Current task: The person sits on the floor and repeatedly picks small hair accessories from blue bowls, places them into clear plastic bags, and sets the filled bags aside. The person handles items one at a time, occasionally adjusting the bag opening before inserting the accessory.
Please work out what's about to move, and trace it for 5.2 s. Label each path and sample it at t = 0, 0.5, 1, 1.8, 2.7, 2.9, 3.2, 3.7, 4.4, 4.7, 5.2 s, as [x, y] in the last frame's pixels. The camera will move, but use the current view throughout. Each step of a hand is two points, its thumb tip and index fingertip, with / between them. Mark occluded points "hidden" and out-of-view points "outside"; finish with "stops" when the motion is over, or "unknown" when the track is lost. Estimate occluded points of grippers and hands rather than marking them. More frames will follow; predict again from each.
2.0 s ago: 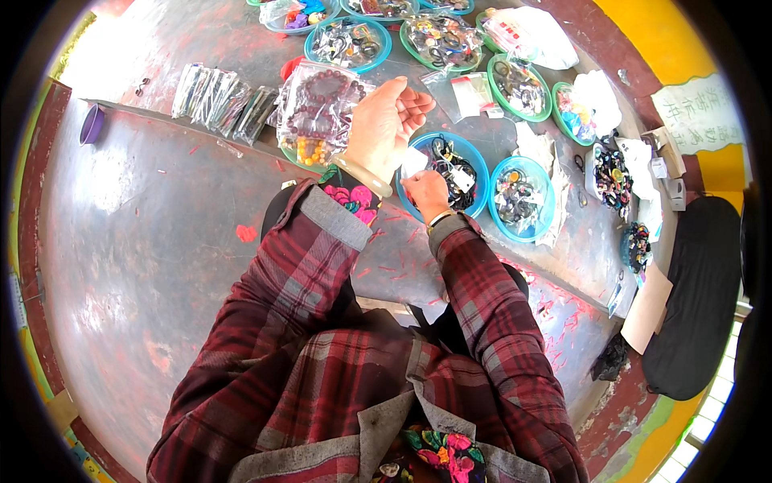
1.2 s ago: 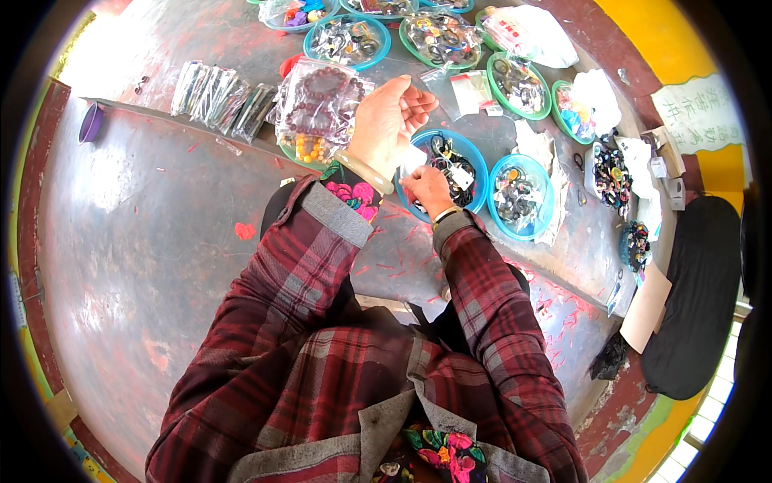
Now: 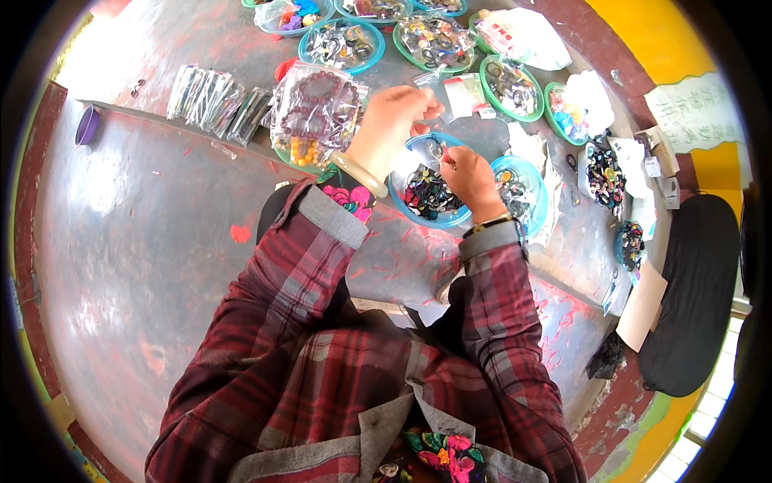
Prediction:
clear zip bag with red strip: [426, 150] [484, 152] [495, 139] [489, 140] [489, 136] [491, 136] [492, 135] [492, 138] [476, 137] [477, 136] [482, 133]
left hand: [431, 97]/[436, 104] [472, 153]/[470, 156] [478, 142]/[481, 143] [471, 146]/[470, 147] [477, 154]/[467, 156] [476, 154]/[470, 156] [477, 153]/[476, 150] [477, 155]/[479, 152] [471, 142]/[471, 140] [473, 147]/[473, 144] [475, 161]/[478, 150]
right hand: [446, 161]/[449, 161] [502, 163]/[496, 156] [496, 164]/[489, 160] [491, 161]/[486, 156] [490, 162]/[484, 159] [491, 163]/[487, 159] [492, 164]/[491, 161] [483, 169]/[494, 171] [479, 167]/[476, 155] [482, 168]/[479, 150] [485, 163]/[486, 148]

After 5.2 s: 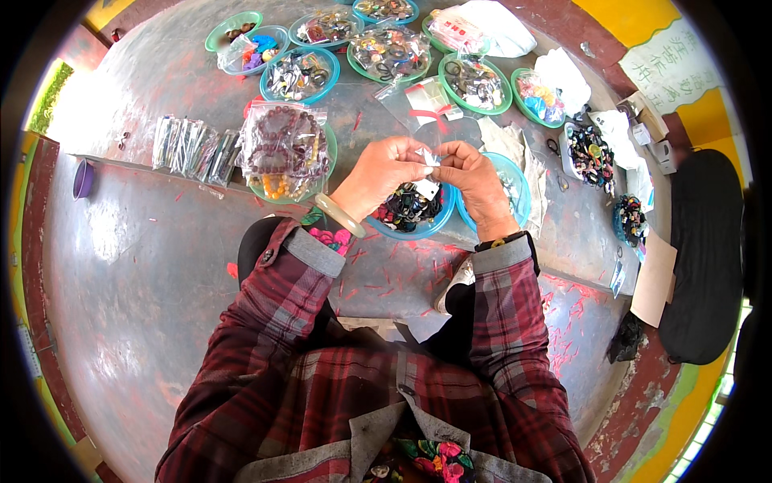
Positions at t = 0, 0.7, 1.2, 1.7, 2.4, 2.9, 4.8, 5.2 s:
clear zip bag with red strip: [429, 138] [427, 147] [434, 154] [430, 147] [425, 160] [431, 157] [403, 125] [404, 125]
thin hair tie with white tag: [426, 188] [426, 188] [426, 188] [426, 188] [426, 188] [426, 188] [428, 181] [445, 170]
left hand: [426, 168]/[429, 156] [409, 160]/[410, 146] [419, 157]/[419, 149] [408, 139]/[418, 143] [414, 143]/[424, 145] [422, 153]/[422, 142] [390, 123]/[391, 121] [390, 123]/[391, 124]
right hand: [438, 168]/[438, 151] [432, 167]/[440, 146] [455, 150]/[454, 155] [453, 153]/[439, 150] [455, 157]/[436, 162] [444, 167]/[444, 161] [439, 179]/[436, 177] [450, 165]/[447, 163]

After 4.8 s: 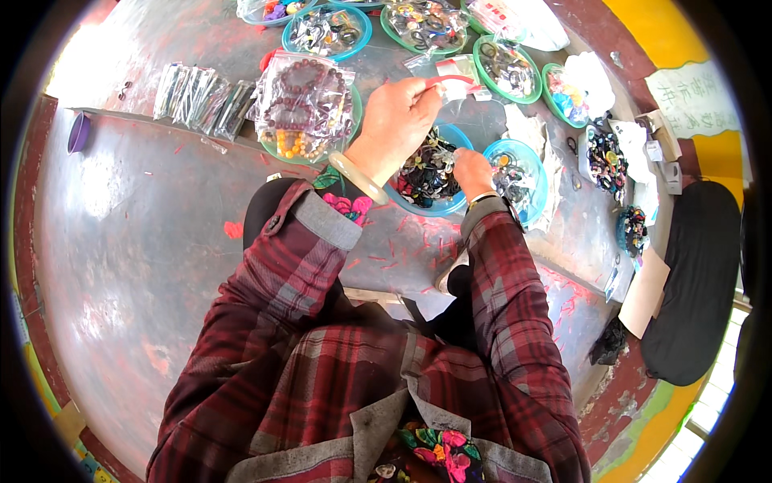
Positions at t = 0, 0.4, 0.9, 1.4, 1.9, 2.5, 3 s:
clear zip bag with red strip: [450, 99] [451, 99] [452, 114] [456, 165] [451, 165] [448, 169] [449, 174]
thin hair tie with white tag: [449, 158] [471, 151] [488, 134] [530, 127] [510, 127] [479, 132] [483, 131]
left hand: [438, 94]/[436, 92] [438, 95]/[436, 95] [444, 104]/[451, 100] [468, 118]/[471, 131] [474, 129]/[475, 130] [460, 140]/[465, 139] [465, 147]/[468, 144]
right hand: [460, 158]/[457, 155] [477, 147]/[474, 144] [516, 142]/[510, 130] [548, 131]/[548, 117] [518, 129]/[520, 119] [481, 138]/[482, 128] [488, 135]/[487, 128]

